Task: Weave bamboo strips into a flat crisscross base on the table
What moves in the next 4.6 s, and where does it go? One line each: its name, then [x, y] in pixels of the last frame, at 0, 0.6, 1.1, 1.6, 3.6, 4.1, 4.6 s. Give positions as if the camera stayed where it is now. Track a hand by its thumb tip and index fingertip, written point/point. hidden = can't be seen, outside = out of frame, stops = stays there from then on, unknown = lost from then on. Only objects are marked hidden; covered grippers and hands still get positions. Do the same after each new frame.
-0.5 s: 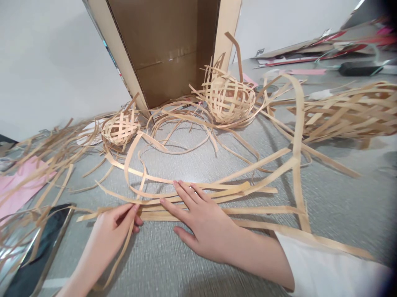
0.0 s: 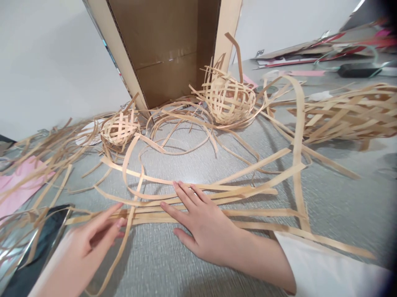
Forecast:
thin bamboo strip: [136, 201] [135, 206] [131, 207] [126, 209] hidden [83, 209] [82, 203]

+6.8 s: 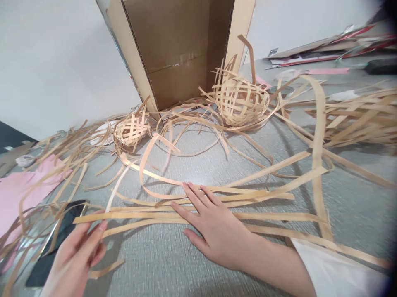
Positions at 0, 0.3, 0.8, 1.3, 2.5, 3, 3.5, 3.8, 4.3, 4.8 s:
thin bamboo strip: [112, 198] [115, 197] [120, 196] [111, 192] [121, 192] [121, 195] [128, 201] [137, 202] [160, 212] [165, 230]
left hand: [110, 228]/[103, 220] [119, 216]/[110, 214] [126, 211]/[121, 209] [119, 210]/[111, 207] [121, 209]/[120, 199] [113, 219]/[110, 213] [112, 224]/[110, 221] [128, 236]/[131, 227] [157, 259]/[164, 244] [157, 253]/[156, 241]

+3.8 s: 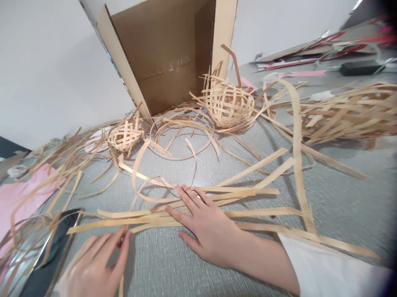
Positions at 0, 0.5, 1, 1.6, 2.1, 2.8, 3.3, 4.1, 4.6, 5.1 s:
thin bamboo strip: [132, 207] [154, 216] [159, 233] [167, 252] [160, 250] stops
bunch of parallel bamboo strips: [185, 206] [185, 206] [185, 207] [183, 211] [181, 213] [182, 211] [181, 213] [181, 215] [182, 214] [182, 210]
left hand: [122, 242]/[126, 233] [152, 263]/[159, 248] [152, 257]/[151, 245] [159, 270]/[172, 245] [149, 267]/[149, 240] [164, 248]/[159, 221] [158, 251]/[160, 222] [156, 250]/[160, 224] [156, 251]/[159, 226] [139, 232]/[144, 215]

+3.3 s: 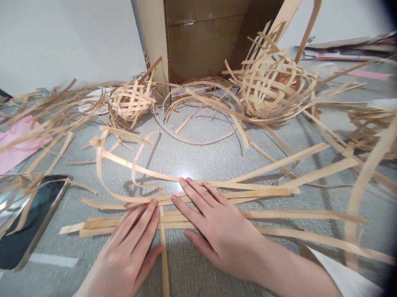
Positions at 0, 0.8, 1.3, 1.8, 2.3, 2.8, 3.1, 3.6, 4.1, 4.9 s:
thin bamboo strip: [164, 246] [164, 246] [164, 246] [164, 246] [164, 246] [170, 245] [173, 245] [176, 244] [178, 245] [188, 242]
left hand: [157, 242]/[164, 212] [155, 241]/[163, 213] [155, 242]/[161, 215] [138, 219]/[146, 200] [143, 192]/[136, 167] [150, 195]/[142, 172] [151, 195]/[130, 177] [153, 203]/[142, 199] [148, 201]/[149, 193] [129, 210]/[148, 199]

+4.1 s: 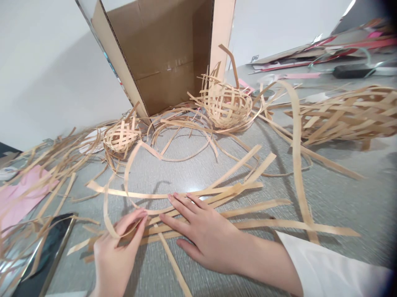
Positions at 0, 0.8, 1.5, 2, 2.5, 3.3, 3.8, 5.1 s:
thin bamboo strip: [167, 252] [178, 249] [173, 246] [169, 246] [164, 241] [161, 240] [156, 241] [150, 249]
left hand: [142, 220]/[143, 213] [127, 231]/[143, 219] [127, 209]/[125, 206] [128, 208]/[126, 193] [101, 198]/[112, 188] [110, 200]/[112, 191] [103, 200]/[105, 190] [110, 201]/[107, 198]

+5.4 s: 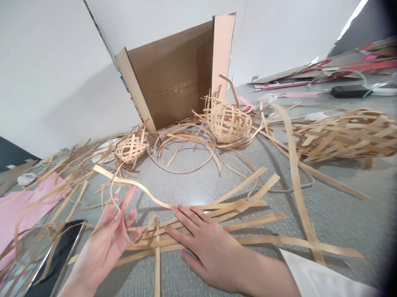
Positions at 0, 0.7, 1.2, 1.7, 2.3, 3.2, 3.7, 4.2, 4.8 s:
thin bamboo strip: [158, 257] [165, 255] [164, 252] [159, 254] [157, 256] [155, 256] [149, 292] [149, 269] [147, 259]
left hand: [128, 212]/[120, 196] [129, 203]/[131, 184] [129, 194]/[129, 186] [130, 195]/[125, 181] [123, 192]/[124, 189] [124, 192]/[127, 182] [127, 194]/[128, 178] [138, 188]/[139, 188] [141, 183]/[145, 192]

